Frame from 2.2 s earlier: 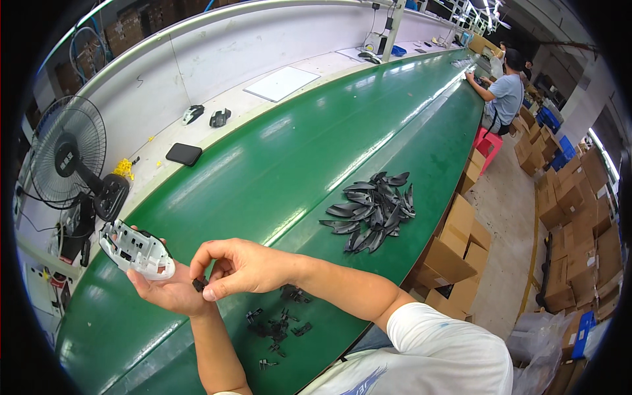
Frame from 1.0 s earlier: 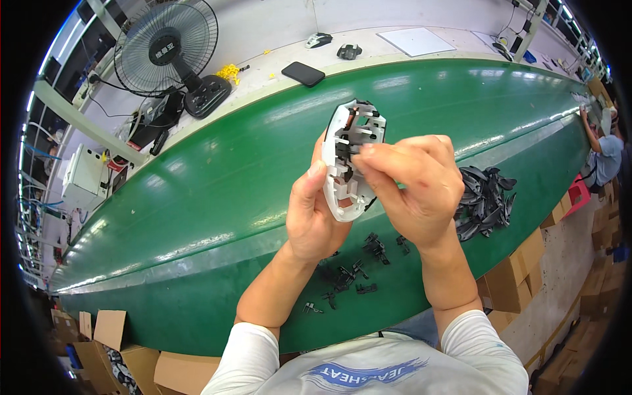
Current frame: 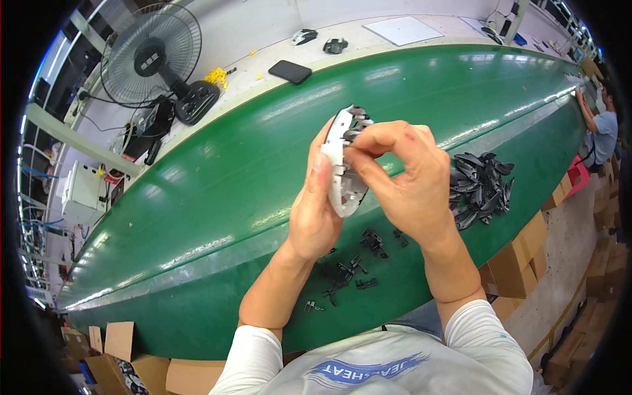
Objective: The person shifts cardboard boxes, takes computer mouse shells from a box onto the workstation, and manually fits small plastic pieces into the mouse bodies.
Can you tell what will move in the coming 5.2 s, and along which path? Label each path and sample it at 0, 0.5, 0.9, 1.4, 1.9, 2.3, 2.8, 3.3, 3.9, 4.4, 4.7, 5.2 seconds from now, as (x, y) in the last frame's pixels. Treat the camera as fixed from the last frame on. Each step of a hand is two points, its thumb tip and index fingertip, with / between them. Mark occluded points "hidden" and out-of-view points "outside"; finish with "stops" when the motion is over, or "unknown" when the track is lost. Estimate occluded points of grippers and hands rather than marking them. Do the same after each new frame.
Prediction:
white and black mouse shell: (347, 161) (297, 150) (263, 146) (259, 152) (259, 151) (265, 152) (299, 157) (293, 158) (293, 164) (280, 174) (253, 171) (257, 176)
left hand: (317, 156)/(339, 121) (262, 166)/(303, 127) (229, 165)/(264, 120) (226, 178)/(257, 133) (226, 174)/(254, 129) (229, 171)/(257, 125) (245, 174)/(288, 119) (245, 187)/(278, 121) (250, 194)/(266, 134) (226, 165)/(270, 130) (198, 168)/(231, 142) (192, 170)/(230, 143)
right hand: (351, 157)/(361, 147) (316, 177)/(314, 145) (305, 211)/(299, 172) (294, 231)/(292, 188) (289, 225)/(289, 187) (292, 225)/(292, 190) (301, 226)/(310, 186) (303, 230)/(306, 187) (318, 228)/(312, 195) (318, 229)/(294, 195) (412, 191)/(411, 164) (439, 203)/(439, 192)

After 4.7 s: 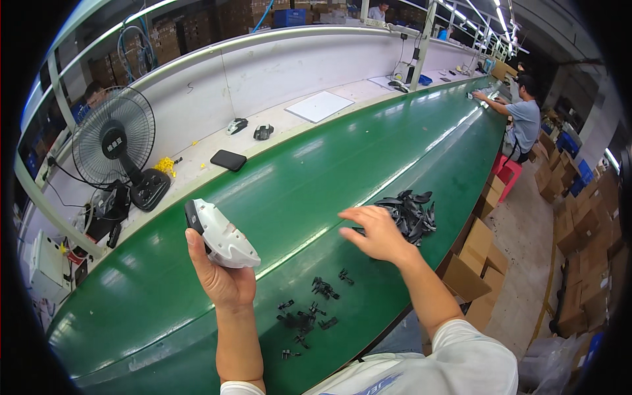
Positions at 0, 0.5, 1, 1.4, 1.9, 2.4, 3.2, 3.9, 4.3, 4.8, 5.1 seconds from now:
white and black mouse shell: (222, 234) (226, 237) (231, 234) (260, 235) (270, 240) (264, 231) (265, 236) (270, 235) (282, 235) stops
curved black side panel: hidden (369, 233) (367, 215) (322, 222) (304, 232) (283, 227) hidden hidden hidden hidden hidden
left hand: (183, 233)/(203, 215) (180, 234)/(204, 214) (184, 227)/(206, 210) (219, 220)/(240, 211) (243, 212)/(261, 206) (247, 212)/(245, 209) (247, 224)/(244, 213) (259, 219)/(260, 215) (256, 212)/(274, 205) (252, 219)/(268, 218) (250, 212)/(267, 209)
right hand: (345, 235)/(340, 216) (375, 241)/(372, 233) (379, 213)/(376, 210) (344, 209)/(336, 207) (307, 237)/(292, 198) (278, 215)/(265, 195) (279, 222)/(262, 204) (287, 205)/(255, 200) (288, 187)/(255, 197) (283, 193)/(256, 205) (289, 189)/(254, 198)

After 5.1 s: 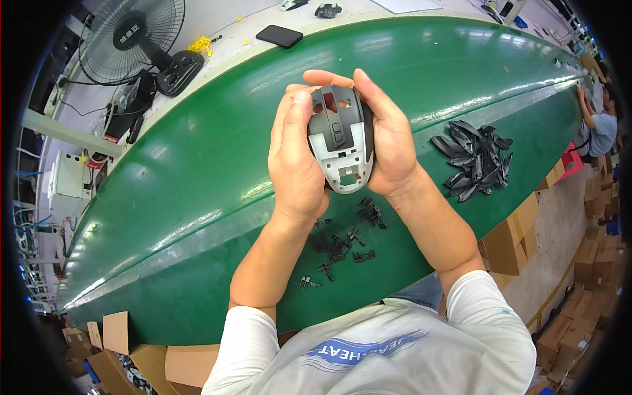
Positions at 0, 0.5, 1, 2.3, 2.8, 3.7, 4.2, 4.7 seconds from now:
white and black mouse shell: (340, 138) (343, 122) (368, 98) (349, 136) (340, 119) (389, 115) (423, 122) (412, 125)
left hand: (298, 92)/(325, 90) (294, 101)/(281, 69) (389, 141)/(322, 73) (356, 167)/(312, 99) (327, 141)/(284, 84) (384, 168)/(311, 79) (409, 180)/(367, 90) (400, 170)/(360, 106)
right hand: (366, 69)/(308, 73) (388, 56)/(316, 70) (419, 57)/(353, 56) (390, 76)/(347, 95) (376, 63)/(341, 76) (441, 55)/(417, 60) (503, 80)/(481, 78) (505, 89)/(471, 70)

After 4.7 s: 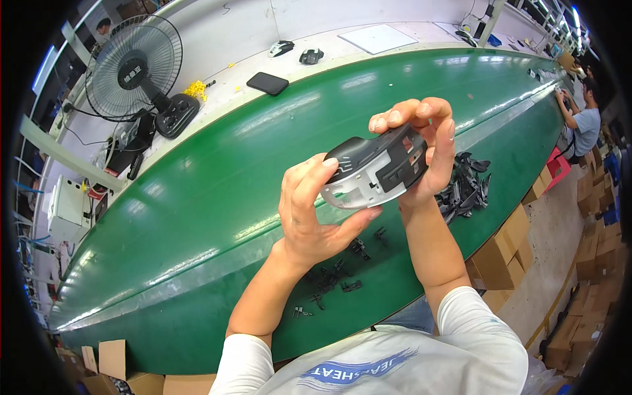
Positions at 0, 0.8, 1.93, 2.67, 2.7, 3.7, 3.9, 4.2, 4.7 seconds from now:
white and black mouse shell: (373, 170) (288, 186) (248, 345) hidden hidden hidden hidden hidden hidden
pile of small black plastic pieces: (335, 273) (335, 273) (335, 273) (335, 273) (335, 273) (352, 239) (356, 242) (329, 274) hidden
left hand: (370, 207)/(328, 160) (330, 252)/(258, 154) (289, 363)/(199, 331) outside outside (292, 274)/(273, 253) (291, 265)/(279, 248) (298, 239)/(291, 225) (302, 228)/(295, 213)
right hand: (454, 125)/(421, 114) (335, 217)/(303, 151) (353, 273)/(296, 209) (475, 174)/(419, 117) (462, 181)/(408, 125) (307, 285)/(293, 260) (304, 276)/(298, 262) (306, 248)/(302, 242) (418, 283)/(414, 276)

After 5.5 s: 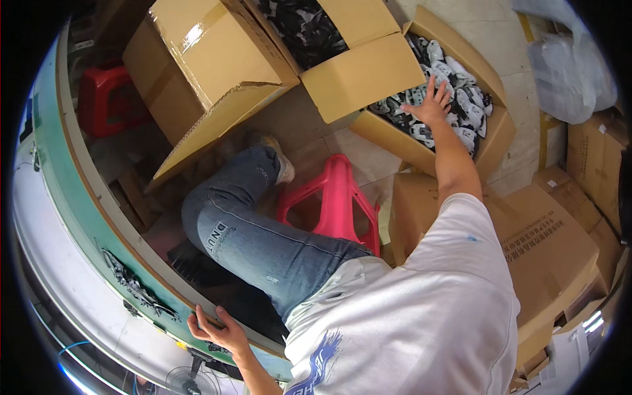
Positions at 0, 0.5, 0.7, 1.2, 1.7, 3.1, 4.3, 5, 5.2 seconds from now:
white and black mouse shell: hidden hidden hidden hidden (472, 85) (251, 302) (230, 321) outside outside
white and black mouse shell: hidden hidden hidden hidden hidden (274, 300) (285, 289) (273, 336) (290, 361)
white and black mouse shell: hidden hidden hidden hidden hidden hidden hidden (140, 193) (194, 304)
white and black mouse shell: hidden hidden hidden hidden hidden hidden hidden (160, 336) (211, 379)
white and black mouse shell: hidden hidden hidden hidden hidden hidden hidden (159, 261) (215, 334)
left hand: (216, 311)/(196, 307) (213, 313)/(196, 310) (212, 311)/(195, 307) (213, 310)/(197, 305) (213, 304)/(195, 302) (249, 309)/(247, 271) (246, 306)/(251, 268) (254, 382)/(238, 365) (285, 394)/(266, 385)
right hand: (404, 108)/(431, 76) (403, 99)/(411, 80) (410, 99)/(413, 81) (420, 111)/(423, 93) (454, 87)/(465, 75) (423, 105)/(451, 98) (442, 105)/(468, 95) (180, 300)/(145, 286) (224, 365)/(192, 354)

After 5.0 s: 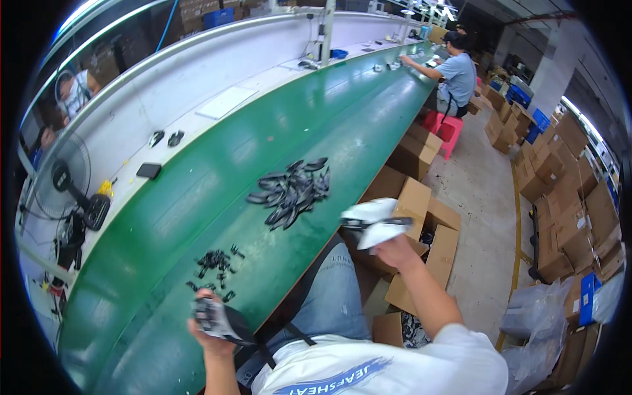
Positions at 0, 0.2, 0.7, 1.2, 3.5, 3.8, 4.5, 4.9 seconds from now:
white and black mouse shell: (210, 316) (143, 344) (131, 364) (128, 352) stops
white and black mouse shell: (233, 328) (167, 351) (152, 362) stops
white and black mouse shell: (370, 211) (245, 238) (171, 296) (171, 296) (171, 296) (171, 296) (168, 281) (174, 231)
white and black mouse shell: (383, 232) (258, 259) (163, 353) (161, 351) (160, 339) stops
white and black mouse shell: (359, 227) (239, 266) (153, 343) (141, 338) stops
left hand: (187, 314)/(204, 291) (133, 353)/(135, 324) (126, 364)/(130, 364) (129, 351)/(125, 354) unknown
right hand: (371, 245)/(371, 220) (253, 277)/(233, 233) (168, 350)/(146, 331) (160, 337)/(131, 324) unknown

